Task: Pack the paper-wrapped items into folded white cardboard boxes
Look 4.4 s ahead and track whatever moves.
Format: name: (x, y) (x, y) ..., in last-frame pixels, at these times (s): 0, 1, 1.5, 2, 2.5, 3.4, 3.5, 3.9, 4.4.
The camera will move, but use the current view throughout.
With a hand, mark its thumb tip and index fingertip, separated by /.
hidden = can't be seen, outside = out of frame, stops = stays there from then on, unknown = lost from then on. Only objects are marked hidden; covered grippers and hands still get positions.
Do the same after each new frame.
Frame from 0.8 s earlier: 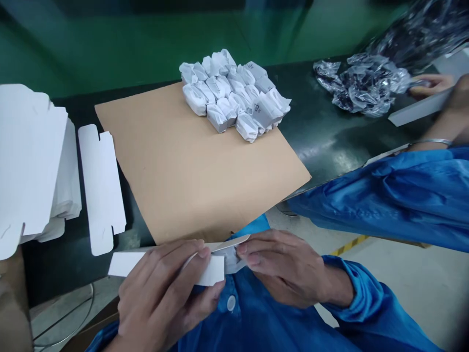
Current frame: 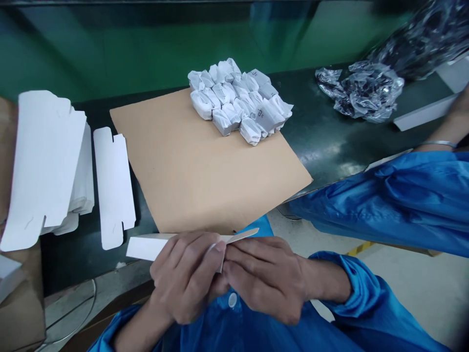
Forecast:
white cardboard box: (183, 249) (333, 142) stops
white cardboard box: (114, 187) (107, 187) (166, 229) (216, 218) (222, 177) (189, 255) (187, 252) (181, 252) (210, 254)
left hand: (224, 266)/(220, 248) (137, 221)/(116, 204) (156, 266)/(78, 242) (173, 228)/(179, 213) (145, 207)/(133, 177) (205, 221)/(192, 197) (205, 220)/(191, 197) (213, 224)/(140, 179) (208, 211)/(180, 176)
right hand: (236, 278)/(228, 272) (299, 106)/(295, 114) (190, 224)/(190, 219) (225, 225)/(211, 191) (235, 188)/(235, 167) (191, 171)/(200, 182) (185, 193)/(193, 189) (186, 210)/(184, 200) (194, 209)/(178, 191)

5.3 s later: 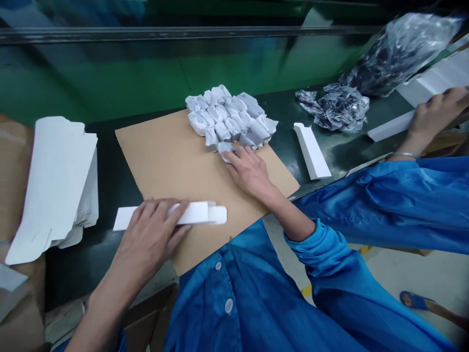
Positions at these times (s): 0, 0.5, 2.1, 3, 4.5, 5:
white cardboard box: (170, 214) (164, 222) (313, 147) stops
white cardboard box: hidden hidden (32, 170) (211, 209) (184, 238) (189, 243)
paper-wrapped item: (228, 152) (222, 173) hidden hidden hidden hidden
left hand: (190, 227)/(193, 205) (195, 223)/(211, 223) (7, 207)/(1, 194) (167, 211)/(168, 206) (201, 227)/(177, 199) (204, 228)/(170, 200)
right hand: (231, 165)/(226, 158) (225, 180)/(224, 165) unknown

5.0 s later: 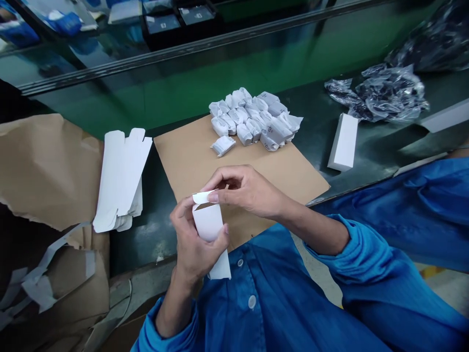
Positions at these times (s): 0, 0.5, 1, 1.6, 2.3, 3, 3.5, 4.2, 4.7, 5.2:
white cardboard box: (212, 235) (210, 239) (205, 223) (199, 214) (194, 226) (187, 234) (199, 229) (348, 147) stops
white cardboard box: hidden hidden hidden hidden hidden hidden hidden (218, 168) (221, 216) (237, 216)
paper-wrapped item: (224, 146) (224, 146) (219, 148) (243, 180) (246, 183) (228, 206) hidden hidden hidden hidden
left hand: (226, 223)/(196, 196) (229, 227)/(185, 189) (192, 197)/(178, 188) (213, 234)/(228, 215) (217, 220)/(231, 212) (213, 228)/(231, 219) (229, 227)/(240, 212) (210, 219)/(203, 197) (191, 212)/(195, 203) (194, 216)/(199, 206)
right hand: (204, 202)/(204, 197) (209, 214)/(200, 211) (218, 164)/(203, 159) (249, 176)/(238, 170) (251, 193)/(245, 179) (233, 214)/(223, 193) (231, 214)/(221, 188) (216, 186)/(215, 170) (231, 231)/(225, 192) (244, 214)/(234, 199)

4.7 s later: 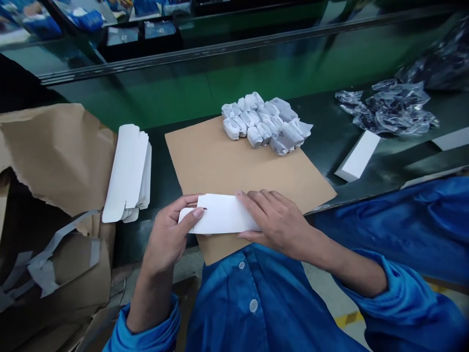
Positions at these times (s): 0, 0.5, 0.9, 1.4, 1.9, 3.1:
white cardboard box: (231, 214) (246, 214) (215, 216) (227, 233) (242, 229) (216, 209)
left hand: (203, 207)/(205, 200) (204, 212)/(209, 203) (234, 209)/(193, 184) (232, 224)/(217, 204) (243, 222)/(203, 189) (211, 215)/(223, 198)
right hand: (239, 229)/(236, 191) (254, 214)/(245, 198) (230, 244)/(225, 201) (245, 180)/(236, 181) (224, 206)/(223, 204) (253, 140)/(248, 145)

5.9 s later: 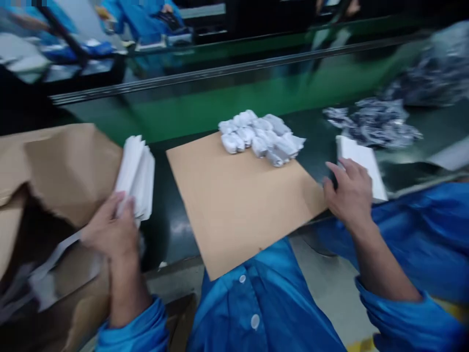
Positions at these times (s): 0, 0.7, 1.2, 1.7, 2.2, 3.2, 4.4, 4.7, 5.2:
white cardboard box: hidden (230, 226) (239, 222) (231, 177) (213, 239) (219, 245) (220, 237) (210, 230) (204, 237)
paper-wrapped item: hidden (257, 147) (257, 147) (257, 147) (257, 147) (257, 147) (230, 172) (274, 197) (254, 219)
right hand: (319, 178)/(316, 165) (241, 233)/(236, 220) (245, 229)/(229, 205) (237, 203)/(241, 179) (224, 200)/(213, 194) (216, 214)/(212, 214) (238, 177)/(230, 169) (276, 206)/(272, 191) (255, 225)/(245, 213)

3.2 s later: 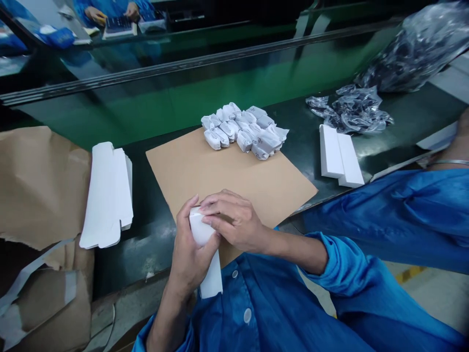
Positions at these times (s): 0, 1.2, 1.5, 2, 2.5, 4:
white cardboard box: (207, 249) (210, 239) (199, 232) (194, 240) stops
paper-wrapped item: (244, 141) (217, 170) (263, 193) (243, 218) (237, 217) (242, 221)
left hand: (216, 226)/(197, 198) (201, 231)/(193, 205) (223, 239)/(225, 217) (216, 237)/(237, 230) (212, 238)/(234, 231) (229, 210)/(217, 218)
right hand: (201, 218)/(197, 217) (226, 174)/(217, 166) (265, 202)/(261, 187) (245, 223)/(235, 212) (246, 224)/(235, 218) (247, 227)/(239, 223)

